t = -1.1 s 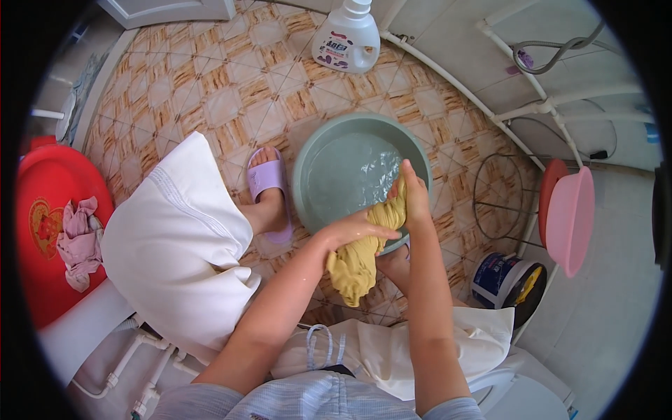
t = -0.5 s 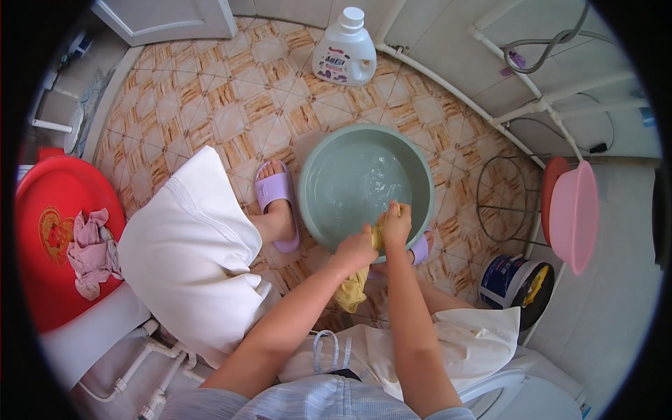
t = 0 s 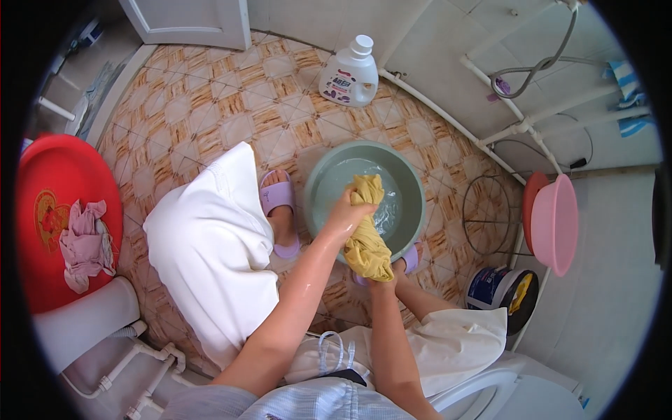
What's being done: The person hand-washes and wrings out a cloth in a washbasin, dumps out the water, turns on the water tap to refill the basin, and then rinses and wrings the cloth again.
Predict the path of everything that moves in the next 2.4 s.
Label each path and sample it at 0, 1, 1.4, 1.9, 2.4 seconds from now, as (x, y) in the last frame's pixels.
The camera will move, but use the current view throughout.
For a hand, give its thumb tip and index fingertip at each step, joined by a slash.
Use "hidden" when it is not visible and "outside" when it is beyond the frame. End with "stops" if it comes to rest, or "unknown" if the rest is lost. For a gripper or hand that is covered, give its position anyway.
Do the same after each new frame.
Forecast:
green plastic washbasin: (364, 202) (389, 208) (391, 199) (399, 193) (417, 167)
left hand: (376, 206)/(363, 187) (374, 202)/(365, 188) (369, 199)/(359, 185) (365, 198)/(355, 186) (357, 198)/(345, 189)
right hand: (386, 253)/(380, 249) (435, 236)/(431, 234) (441, 212)/(443, 208) (438, 193)/(439, 194) (417, 212)/(427, 216)

